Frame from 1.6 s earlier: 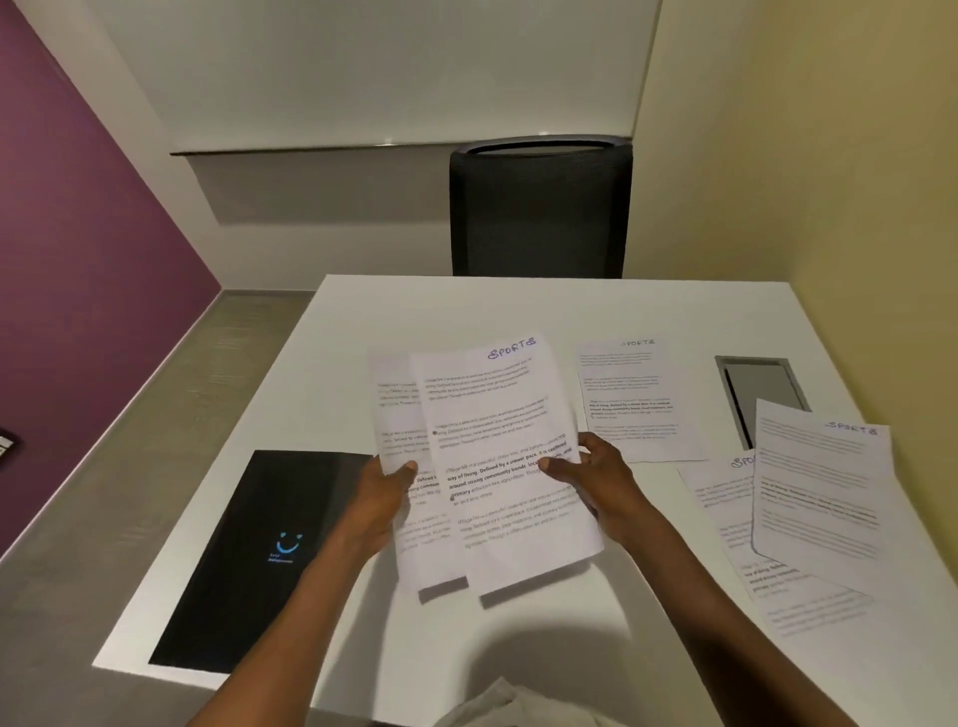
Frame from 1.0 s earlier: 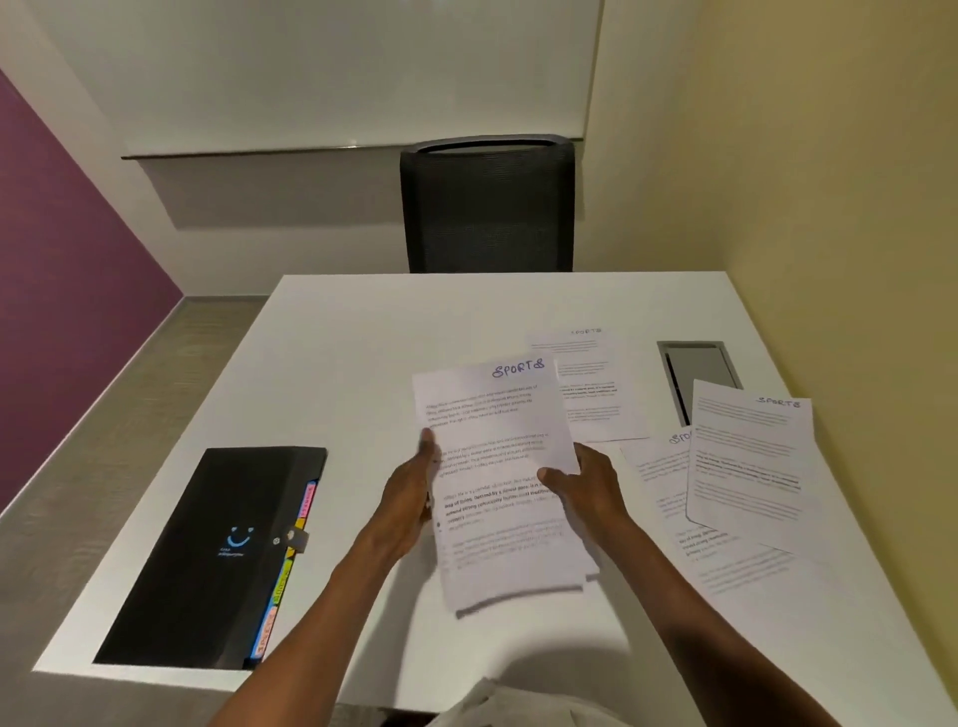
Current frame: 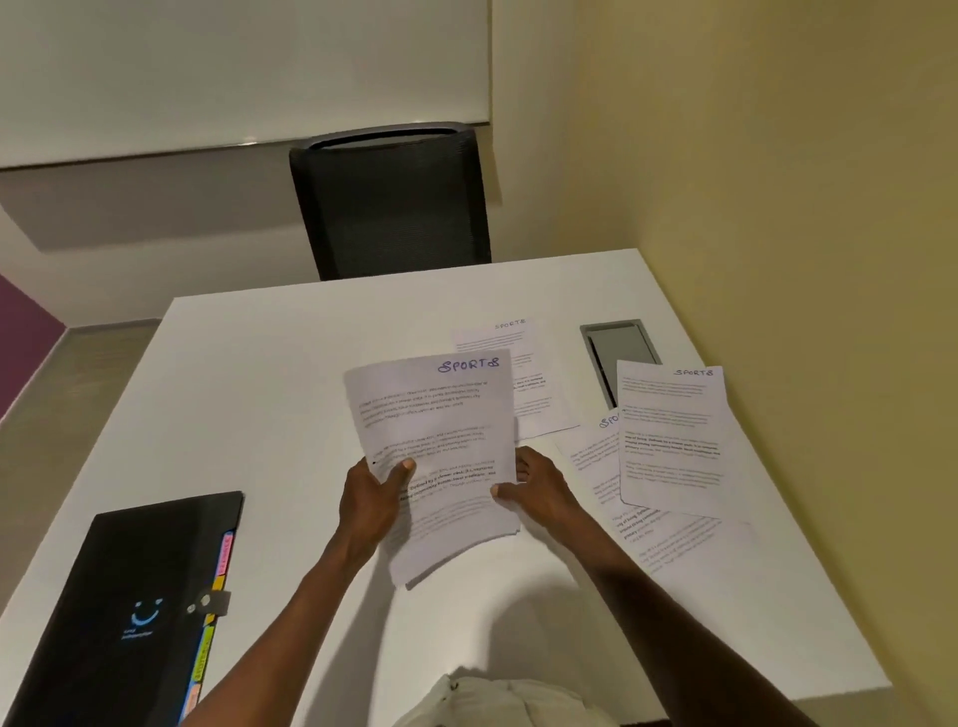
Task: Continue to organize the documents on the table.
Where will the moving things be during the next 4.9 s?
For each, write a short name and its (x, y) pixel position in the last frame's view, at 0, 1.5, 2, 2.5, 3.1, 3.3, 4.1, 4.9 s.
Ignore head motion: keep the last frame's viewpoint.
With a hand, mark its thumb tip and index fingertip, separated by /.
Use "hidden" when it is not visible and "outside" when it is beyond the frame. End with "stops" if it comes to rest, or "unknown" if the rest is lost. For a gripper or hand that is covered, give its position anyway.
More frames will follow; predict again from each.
stack of printed papers: (440, 457) (401, 476) (402, 480) (459, 499) (424, 487) (407, 502) (371, 473) (356, 468)
printed sheet headed SPORTS: (674, 439) (602, 484) (535, 417) (463, 492) hidden hidden hidden hidden
printed sheet headed SPORTS: (636, 510) (636, 510) (636, 510) (636, 510) (636, 510) (636, 510) (560, 551) (565, 441)
left hand: (408, 458)/(404, 450) (369, 472)/(363, 464) (369, 468)/(371, 465) (404, 454)/(421, 465) (410, 521)/(389, 497) (403, 532)/(384, 513) (345, 483)/(331, 477) (325, 484)/(308, 471)
right hand: (493, 490)/(500, 460) (651, 510)/(652, 508) (593, 444)/(606, 444) (491, 484)/(501, 460) (463, 514)/(475, 484) (458, 520)/(465, 495) (584, 569)/(640, 550) (583, 445)/(594, 431)

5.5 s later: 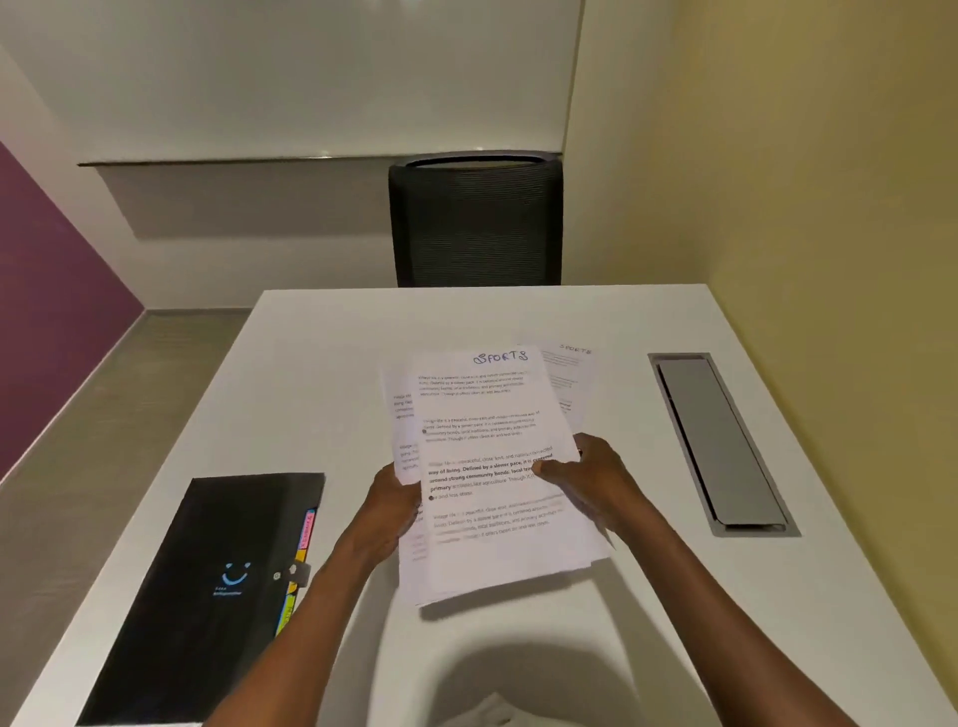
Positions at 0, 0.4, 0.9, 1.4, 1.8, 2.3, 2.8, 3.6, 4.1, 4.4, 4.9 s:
stack of printed papers: (486, 474) (460, 461) (449, 461) (433, 425) (410, 419) (406, 442) (379, 452) (457, 470) (459, 387) (462, 439) (458, 445)
printed sheet headed SPORTS: (564, 382) (564, 382) (564, 382) (533, 378) (533, 429) (535, 443) (519, 417) (453, 459) hidden hidden hidden
left hand: (443, 481)/(448, 477) (390, 427)/(423, 441) (426, 468)/(410, 454) (412, 430)/(402, 425) (396, 429)/(386, 423) (394, 449)/(382, 441) (361, 461)/(349, 448) (418, 461)/(423, 469) (422, 399)/(415, 384) (432, 447)/(424, 426) (435, 462)/(432, 443)
right hand: (536, 467)/(544, 453) (497, 460)/(501, 439) (481, 473)/(483, 460) (517, 469)/(535, 435) (566, 495)/(576, 515) (549, 500)/(600, 493) (578, 455)/(587, 452) (479, 448)/(497, 434) (490, 406)/(503, 388) (486, 453)/(500, 435) (488, 465)/(496, 449)

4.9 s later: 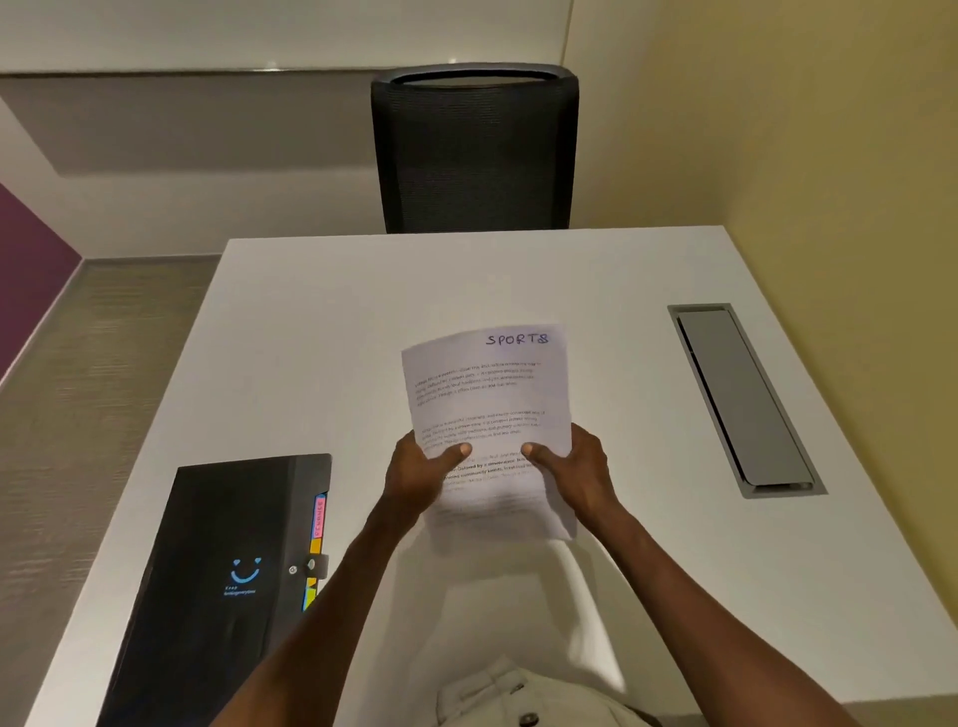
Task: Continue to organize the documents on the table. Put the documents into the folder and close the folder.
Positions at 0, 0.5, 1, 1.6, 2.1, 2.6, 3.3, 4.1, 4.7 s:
stack of printed papers: (491, 427) (495, 419) (506, 475) (485, 513) (485, 496) (477, 522) (488, 525) (502, 522) (499, 517)
left hand: (468, 448)/(461, 426) (476, 441)/(456, 415) (488, 517)/(466, 495) (471, 550)/(454, 519) (298, 617)/(225, 604) (321, 631)/(241, 592) (320, 650)/(272, 613) (315, 635)/(264, 581) (312, 627)/(258, 584)
right hand: (527, 448)/(534, 429) (534, 441)/(543, 420) (536, 511)/(545, 486) (518, 512)/(523, 479) (518, 502)/(528, 472) (511, 525)/(522, 495) (518, 528)/(529, 497) (534, 521)/(542, 491) (530, 519)/(539, 492)

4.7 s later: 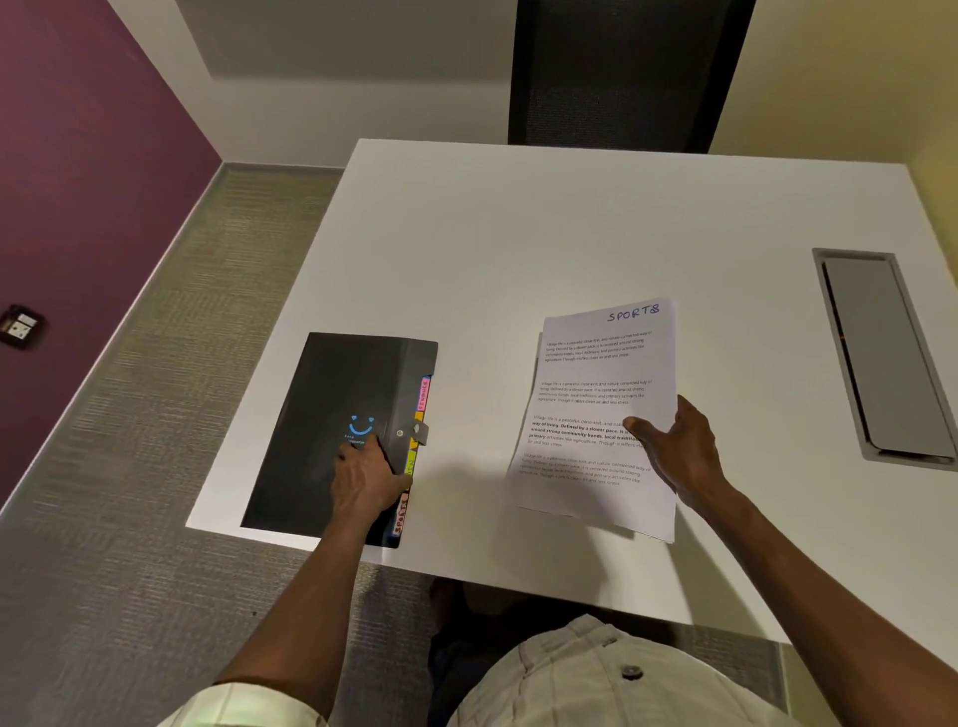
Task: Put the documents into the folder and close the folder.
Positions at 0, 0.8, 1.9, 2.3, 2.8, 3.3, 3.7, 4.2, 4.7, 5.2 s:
stack of printed papers: (599, 417) (567, 352) (403, 437) (376, 452) (362, 465) (355, 464) (385, 437) (368, 208) (290, 323) (274, 349)
black expanding folder with smiley: (347, 435) (380, 388) (321, 382) (316, 392) (302, 400) (299, 398) (324, 393) (326, 386) (316, 397) (307, 391)
left hand: (412, 480)/(371, 437) (318, 382)/(333, 374) (365, 385)/(267, 371) (337, 393)/(247, 376) (327, 416)/(240, 383) (270, 420)/(191, 370) (267, 404)/(260, 414) (283, 394)/(275, 411) (267, 395)/(256, 416) (256, 397)/(243, 422)
right hand: (632, 421)/(643, 401) (599, 345)/(653, 284) (415, 388)/(396, 382) (329, 382)/(391, 414) (333, 409)/(331, 418) (335, 406)/(333, 417) (383, 396)/(396, 408) (407, 208)/(403, 217) (327, 316)/(319, 317) (293, 337)/(291, 339)

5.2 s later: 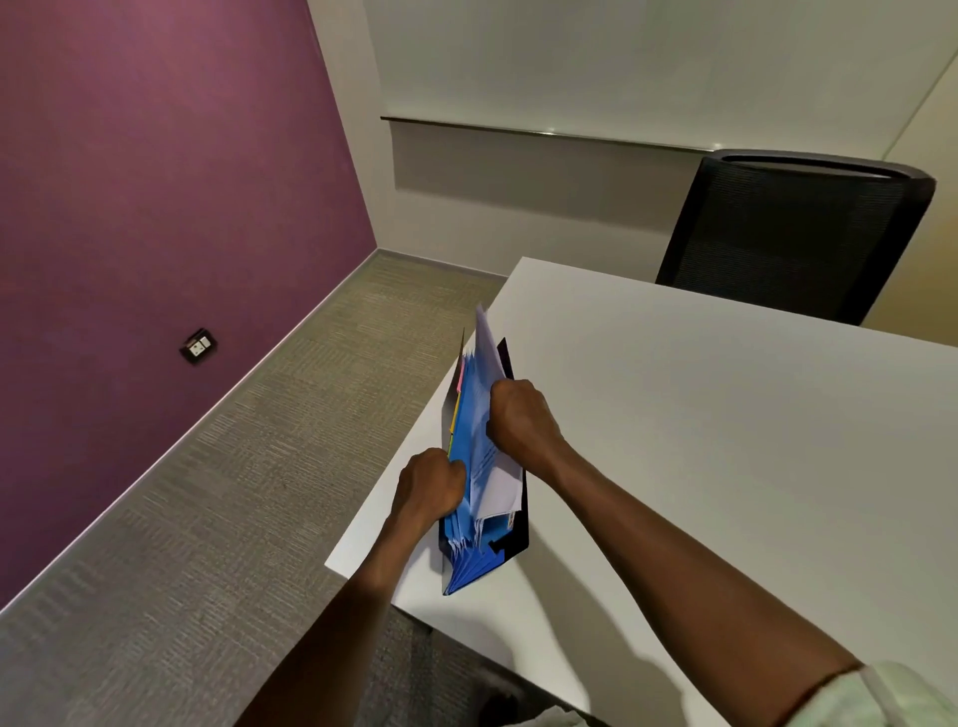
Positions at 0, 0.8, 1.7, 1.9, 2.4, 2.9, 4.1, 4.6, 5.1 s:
stack of printed papers: (488, 427) (472, 447) (480, 456) (505, 461) (630, 504) hidden hidden hidden hidden
black expanding folder with smiley: (481, 468) (469, 462) (480, 465) (498, 467) (593, 497) (698, 547) (682, 549) stops
left hand: (451, 463)/(442, 484) (438, 462)/(430, 485) (443, 464)/(431, 482) (469, 465)/(460, 483) (609, 508)/(597, 508) (726, 579)/(672, 546) (644, 619)/(660, 559) (645, 622)/(661, 559) (641, 610)/(654, 562)
right hand: (500, 420)/(500, 421) (472, 469)/(473, 459) (559, 431)/(553, 416) (574, 444)/(572, 433) (689, 498)/(690, 495) (799, 566)/(795, 566) (752, 567)/(750, 586) unknown

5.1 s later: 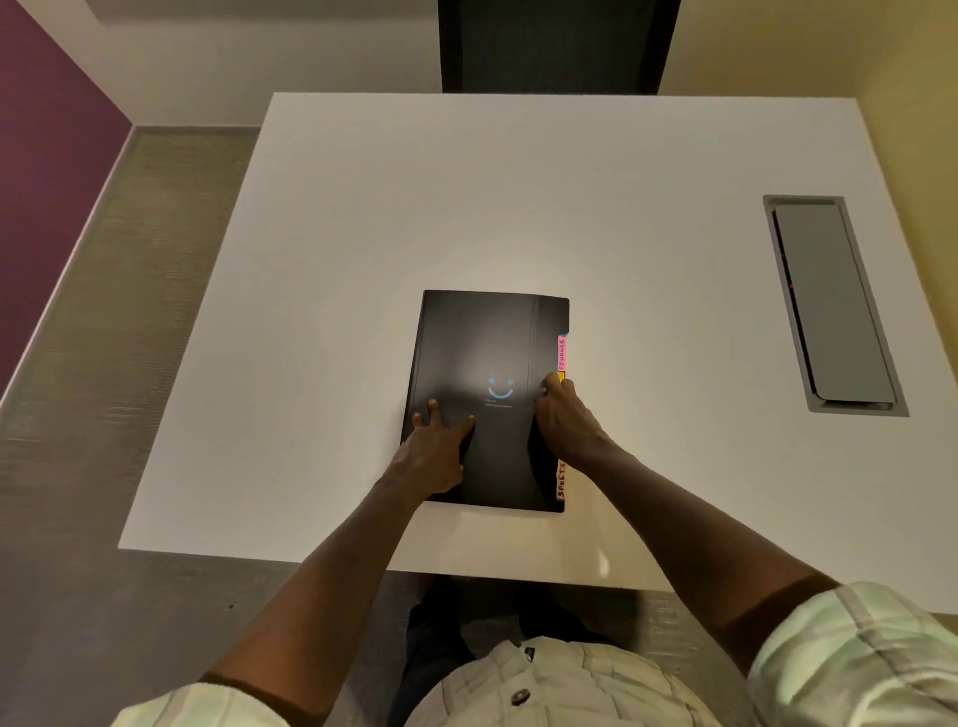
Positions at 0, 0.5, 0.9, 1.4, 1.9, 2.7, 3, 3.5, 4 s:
black expanding folder with smiley: (488, 397) (486, 398) (486, 394) (457, 360) (313, 368) (252, 383) stops
left hand: (455, 465)/(467, 416) (422, 399)/(410, 392) (416, 395)/(430, 396) (364, 366)/(363, 345) (210, 371)/(213, 353) (175, 388)/(188, 379) (172, 392)/(187, 384) (175, 395)/(191, 371) (160, 386)/(165, 373)
right hand: (543, 403)/(541, 398) (556, 422)/(567, 411) (553, 419)/(565, 399) (536, 382)/(546, 361) (394, 382)/(404, 372) (327, 403)/(324, 403) (324, 408)/(325, 404) (327, 403)/(334, 396) (331, 395)/(341, 389)

